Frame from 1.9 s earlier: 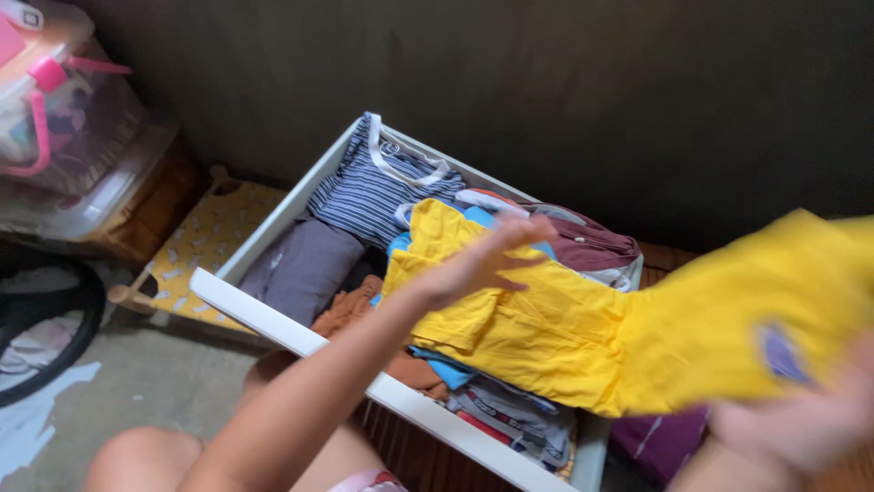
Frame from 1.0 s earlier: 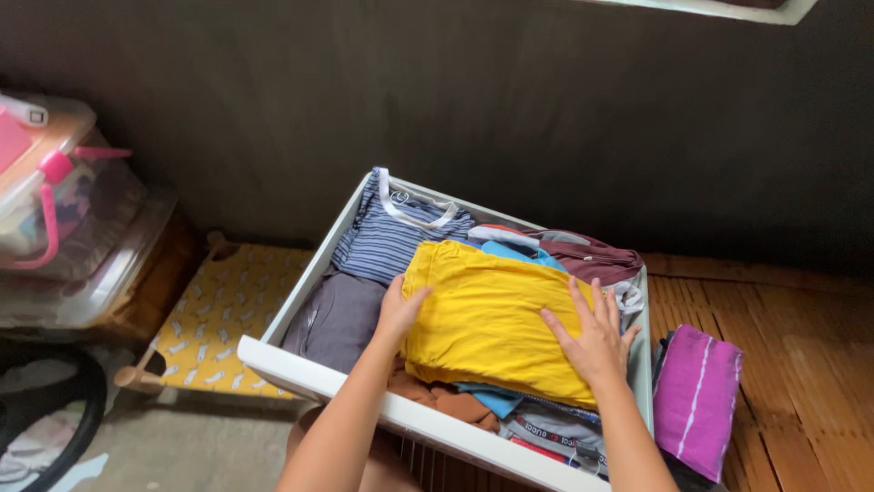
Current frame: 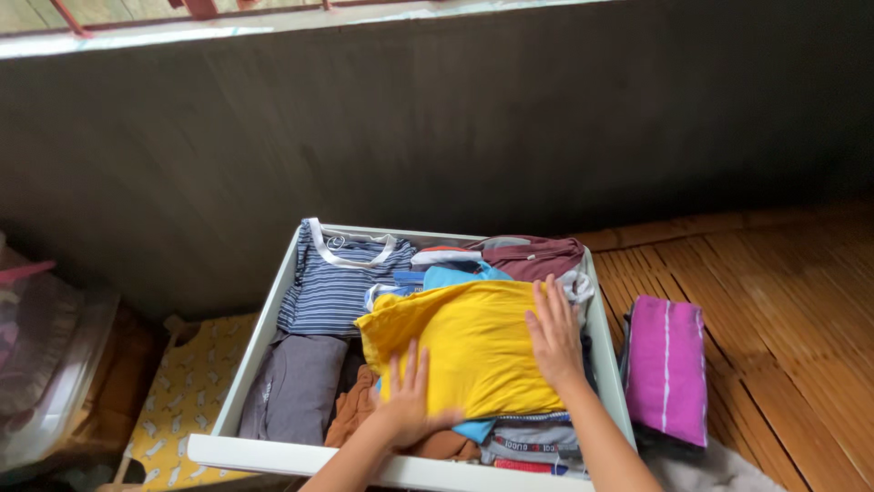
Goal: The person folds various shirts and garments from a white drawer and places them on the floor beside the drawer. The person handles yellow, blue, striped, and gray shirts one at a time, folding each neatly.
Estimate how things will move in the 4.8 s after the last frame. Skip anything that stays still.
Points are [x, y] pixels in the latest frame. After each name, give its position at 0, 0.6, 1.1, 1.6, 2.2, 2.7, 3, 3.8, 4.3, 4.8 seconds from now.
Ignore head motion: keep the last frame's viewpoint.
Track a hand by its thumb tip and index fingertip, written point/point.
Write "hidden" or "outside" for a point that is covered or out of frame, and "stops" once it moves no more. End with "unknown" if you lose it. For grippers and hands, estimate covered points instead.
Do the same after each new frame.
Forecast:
yellow T-shirt: [471, 348] [471, 362] [489, 308] [502, 299] [507, 344] [473, 316] [478, 295] [548, 297] [684, 350] [662, 359]
left hand: [458, 419]/[423, 351] [514, 304]/[498, 264] [419, 173]/[431, 167] [464, 408]/[480, 379] [465, 378]/[476, 386] [401, 350]/[420, 348] [451, 344]/[463, 339] [570, 311]/[523, 266] [612, 336]/[583, 286] [561, 369]/[565, 339]
right hand: [524, 316]/[539, 282] [540, 375]/[548, 345] [570, 177]/[560, 122] [639, 364]/[595, 348] [567, 337]/[565, 310] [516, 322]/[486, 294] [480, 268]/[469, 268] [577, 285]/[574, 245] [705, 340]/[712, 311] [682, 352]/[685, 330]

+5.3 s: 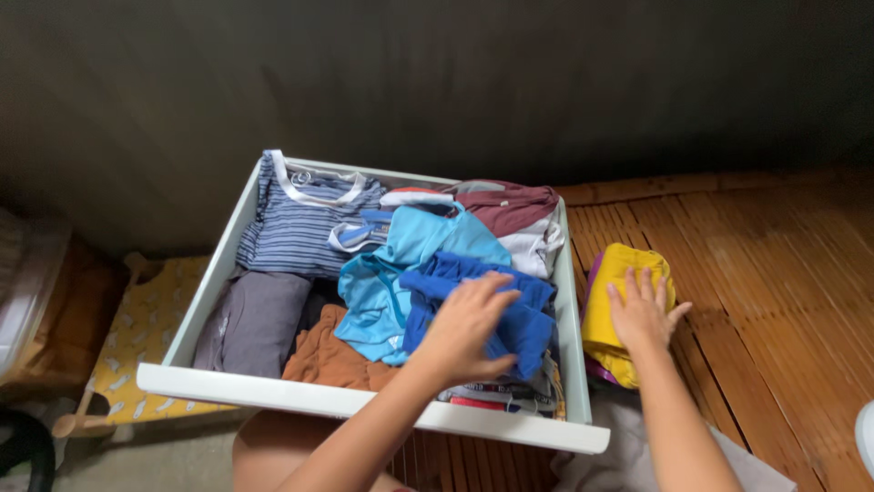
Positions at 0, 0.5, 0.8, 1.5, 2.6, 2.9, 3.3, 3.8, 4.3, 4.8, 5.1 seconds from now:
royal blue shirt with white band: [478, 312] [466, 317] [461, 330] [344, 314] [290, 251] [318, 264] [328, 244] [324, 246] [362, 246] [293, 215] [284, 255]
left hand: [507, 351]/[510, 293] [475, 378]/[471, 340] [458, 354]/[462, 328] [308, 333]/[267, 284] [186, 271]/[184, 220] [260, 257]/[266, 227] [352, 252]/[345, 241] [465, 224]/[449, 214] [554, 170]/[535, 165] [300, 125]/[282, 106] [241, 267]/[235, 240]
right hand: [614, 287]/[634, 266] [524, 294]/[526, 275] [517, 292]/[515, 284] [531, 258]/[543, 228] [507, 208]/[502, 199] [497, 247]/[512, 211] [495, 275]/[497, 238] [479, 290]/[517, 246] [494, 272]/[526, 245] [438, 266]/[418, 219] [416, 299]/[369, 258]

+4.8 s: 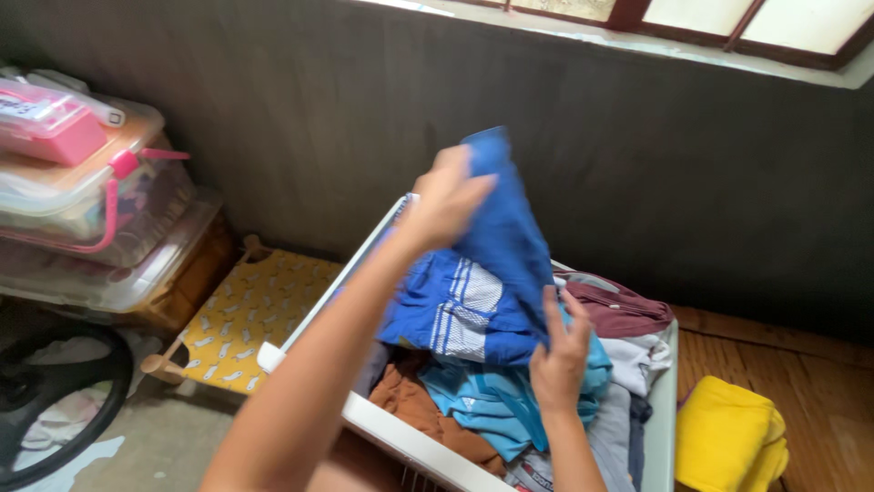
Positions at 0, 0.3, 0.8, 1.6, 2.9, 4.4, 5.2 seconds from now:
royal blue shirt with white band: [478, 273] [446, 298] [439, 297] [452, 317] [440, 300] [541, 298] [551, 379]
left hand: [480, 188]/[465, 166] [370, 284]/[373, 259] [390, 310]/[409, 278] [439, 313]/[428, 269] [503, 367]/[510, 325] [493, 156]/[506, 139] [494, 459]/[489, 442]
right hand: [548, 347]/[546, 297] [513, 369]/[483, 315] [499, 368]/[492, 306] [498, 320]/[509, 287] [531, 266]/[528, 256] [665, 173]/[655, 171] [639, 480]/[599, 444]

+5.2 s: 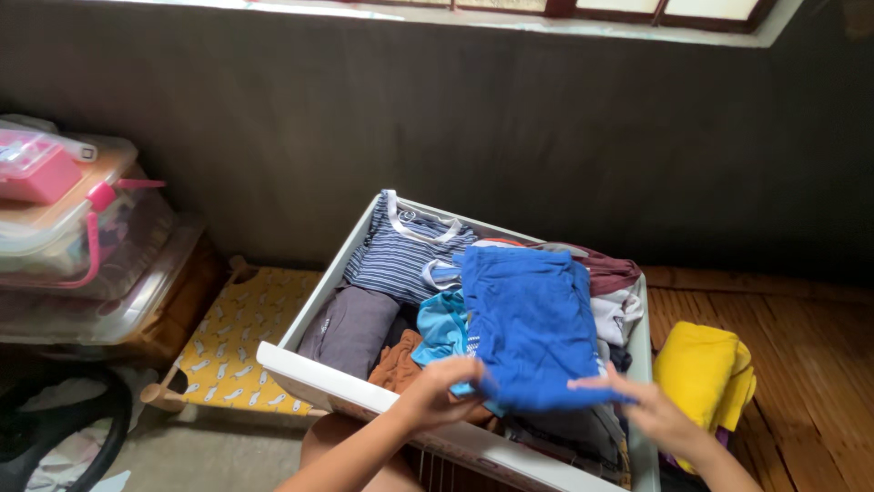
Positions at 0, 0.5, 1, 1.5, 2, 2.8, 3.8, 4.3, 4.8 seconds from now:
royal blue shirt with white band: [533, 328] [529, 304] [526, 286] [513, 295] [586, 352] [803, 470] [774, 482] [736, 458] [736, 458]
turquoise garment: [444, 328] [444, 328] [444, 328] [444, 328] [444, 328] [444, 328] [444, 328] [444, 328] [491, 335]
left hand: [489, 400]/[483, 385] [486, 330]/[465, 305] [492, 297]/[476, 287] [479, 289]/[473, 302] [556, 386]/[543, 384] [611, 394]/[612, 381] [576, 397]/[583, 388] [390, 328]/[376, 295] [377, 328]/[366, 296]
right hand: [620, 407]/[583, 382] [555, 337]/[564, 302] [541, 275]/[527, 259] [509, 280]/[516, 252] [586, 354]/[581, 344] [810, 479]/[806, 466] [731, 447]/[744, 417] [550, 356]/[559, 317] [504, 364]/[513, 324]

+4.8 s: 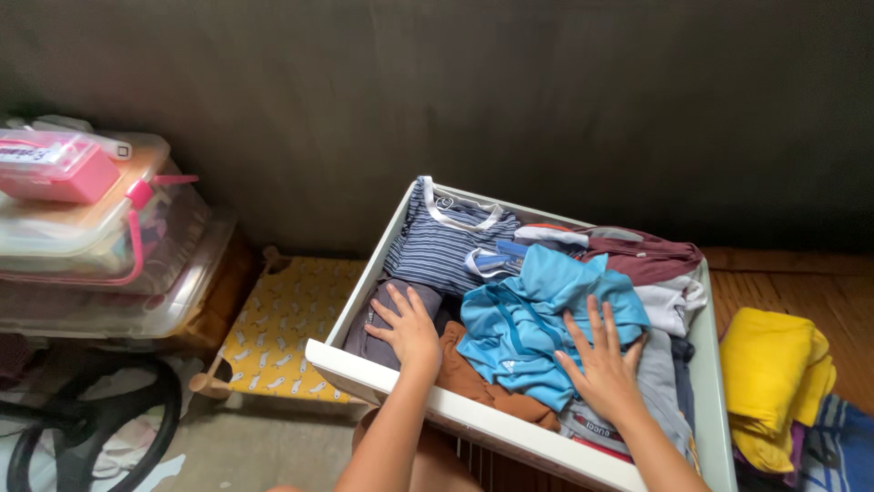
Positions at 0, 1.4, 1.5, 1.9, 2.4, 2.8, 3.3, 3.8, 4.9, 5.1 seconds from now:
turquoise garment: [546, 325] [509, 366] [514, 367] [503, 370] stops
light blue striped tank top: [498, 260] [498, 260] [498, 260] [498, 260] [529, 278] [523, 269] [632, 324] [637, 308] [641, 378] [629, 367]
left hand: [418, 319]/[405, 286] [436, 336]/[406, 285] [437, 336]/[407, 286] [442, 337]/[410, 288] [437, 333]/[408, 286] [429, 327]/[406, 288] [430, 327]/[412, 289] [444, 313]/[437, 288] [593, 346]/[576, 334] [686, 413]/[676, 374]
right hand: [556, 353]/[564, 312] [539, 383]/[533, 347] [544, 350]/[554, 315] [535, 328]/[532, 308] [555, 281]/[550, 233] [549, 270]/[536, 234] [620, 348]/[608, 309] [653, 299]/[634, 286] [684, 338]/[686, 322] [678, 353]/[676, 354]

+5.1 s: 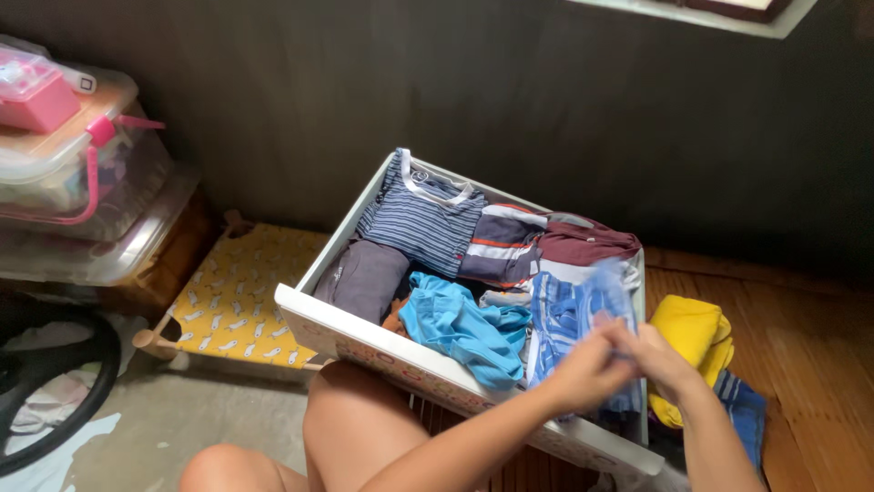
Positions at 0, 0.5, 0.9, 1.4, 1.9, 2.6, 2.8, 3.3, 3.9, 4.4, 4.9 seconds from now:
light blue striped tank top: [580, 328] [605, 175] [579, 173] [556, 326] [556, 322] [601, 324] [601, 321] [539, 323] [527, 319] [536, 318] [526, 288]
left hand: [624, 371]/[619, 340] [584, 314]/[559, 247] [418, 256]/[448, 214] [453, 340]/[449, 335] [526, 345]/[525, 336] [549, 329]/[548, 317] [556, 277]/[566, 281] [494, 285]/[498, 271] [463, 291]/[464, 259] [522, 271]/[526, 253] [596, 291]/[605, 231]
right hand: [623, 328]/[621, 331] [661, 131]/[639, 139] [738, 119]/[715, 126] [667, 340]/[659, 336] [656, 339]/[677, 326] [718, 311]/[709, 309] [699, 264]/[682, 265] [574, 330]/[580, 303] [598, 334]/[616, 334] [592, 323]/[612, 313] [624, 252]/[606, 252]

